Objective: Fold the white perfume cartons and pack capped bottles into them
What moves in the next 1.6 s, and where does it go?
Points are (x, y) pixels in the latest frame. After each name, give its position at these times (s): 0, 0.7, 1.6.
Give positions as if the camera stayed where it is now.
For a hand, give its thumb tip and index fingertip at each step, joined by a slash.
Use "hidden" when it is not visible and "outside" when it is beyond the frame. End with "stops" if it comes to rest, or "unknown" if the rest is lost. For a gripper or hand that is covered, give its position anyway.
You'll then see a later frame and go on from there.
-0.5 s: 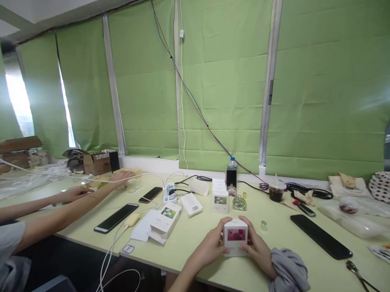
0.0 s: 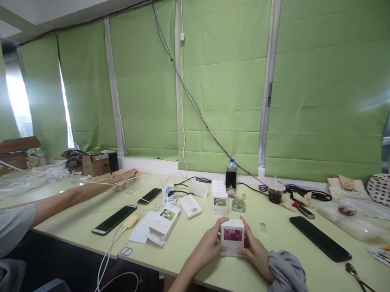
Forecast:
white perfume carton with pink flower picture: (232, 238) (225, 229) (222, 213)
left hand: (221, 251)/(229, 221) (213, 240)/(219, 212) (214, 219)/(216, 199)
right hand: (241, 249)/(238, 218) (239, 255)/(229, 234) (239, 254)/(230, 245)

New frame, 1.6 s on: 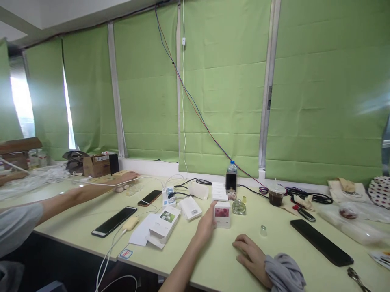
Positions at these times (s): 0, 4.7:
left hand: (215, 222)/(217, 201) (209, 236)/(212, 233)

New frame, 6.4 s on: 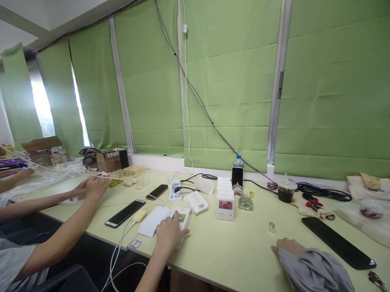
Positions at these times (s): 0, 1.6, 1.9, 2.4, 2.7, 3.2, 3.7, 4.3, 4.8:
white perfume carton with green flower picture: (180, 221) (173, 231) stops
plain white cardboard insert: (152, 221) (162, 205) (220, 205) (247, 242) (244, 245) (246, 245) (238, 242) (244, 252) (241, 254)
left hand: (185, 229)/(176, 214) (163, 212)/(152, 202) (213, 222)/(203, 193) (233, 235)/(238, 219) (235, 247)/(237, 232) (231, 251)/(234, 236) (230, 248)/(235, 241) (232, 254)/(237, 240) (234, 255)/(240, 239)
right hand: (272, 244)/(281, 256) (253, 261)/(248, 251) (255, 239)/(244, 221) (259, 227)/(254, 216) (261, 225)/(250, 231) (260, 231)/(247, 224) (248, 243)/(241, 214) (254, 234)/(241, 215) (246, 249)/(234, 242)

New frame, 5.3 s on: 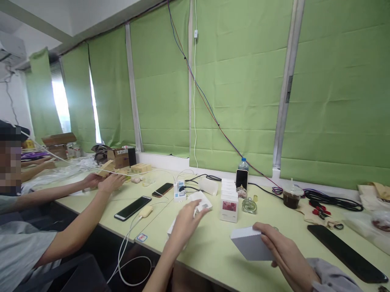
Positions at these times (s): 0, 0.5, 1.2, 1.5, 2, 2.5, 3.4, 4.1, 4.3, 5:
white perfume carton with green flower picture: (174, 226) (189, 218) (205, 215) (204, 219) (215, 217) (225, 220) (239, 221) (240, 218) stops
plain white cardboard insert: (252, 244) (255, 244) (250, 250) (250, 262) (243, 257) (242, 264) stops
left hand: (205, 208)/(201, 201) (192, 225)/(184, 204) (198, 199)/(210, 201) (198, 199)/(217, 206) (216, 212)/(214, 202) (225, 220)/(218, 203) (238, 260)/(232, 215) (240, 252)/(231, 213) stops
right hand: (264, 233)/(252, 229) (267, 231)/(255, 228) (260, 227)/(252, 225) (256, 230)/(249, 230) (250, 251)/(245, 234) (253, 236)/(244, 220) (257, 239)/(249, 221) (261, 242)/(254, 215) (260, 240)/(255, 217) (259, 238)/(254, 217)

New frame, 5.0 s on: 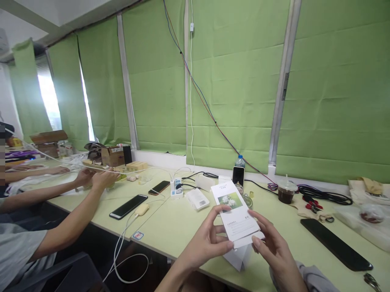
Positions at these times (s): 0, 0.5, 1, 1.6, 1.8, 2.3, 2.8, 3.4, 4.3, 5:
white perfume carton with green flower picture: (234, 213) (234, 213) (236, 214) (237, 215) (237, 215) (240, 216) (243, 237) (241, 227) (241, 231) (241, 236)
left hand: (236, 247)/(229, 211) (239, 255)/(227, 213) (239, 253)/(228, 214) (239, 249)/(230, 217) (239, 249)/(229, 216) (241, 260)/(238, 217) (245, 258)/(223, 199) (229, 242)/(239, 213) (235, 232)/(228, 204) (233, 228)/(231, 204)
right hand: (254, 233)/(249, 213) (251, 233)/(247, 215) (252, 235)/(248, 217) (251, 235)/(248, 219) (251, 236)/(248, 220) (257, 224)/(249, 213) (243, 234)/(236, 237) (252, 227)/(243, 222) (260, 222)/(257, 212) unknown

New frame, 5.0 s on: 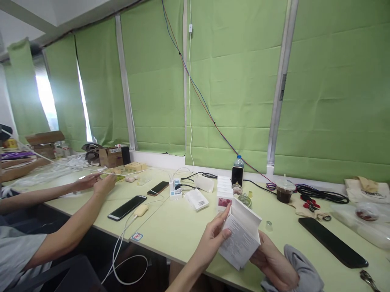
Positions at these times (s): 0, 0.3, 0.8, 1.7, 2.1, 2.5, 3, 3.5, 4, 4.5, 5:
white perfume carton with green flower picture: (240, 235) (233, 223) (211, 206) (216, 209) (241, 231) (244, 241) stops
plain white cardboard insert: (230, 259) (230, 259) (234, 244) (231, 228) (224, 220) stops
left hand: (232, 228)/(230, 204) (224, 219)/(222, 200) (203, 204)/(200, 190) (209, 208)/(206, 194) (233, 231)/(230, 210) (236, 243)/(234, 217) (240, 245)/(232, 220) (239, 244)/(236, 224) (239, 243)/(238, 218) (237, 240)/(235, 214) (236, 241)/(233, 215)

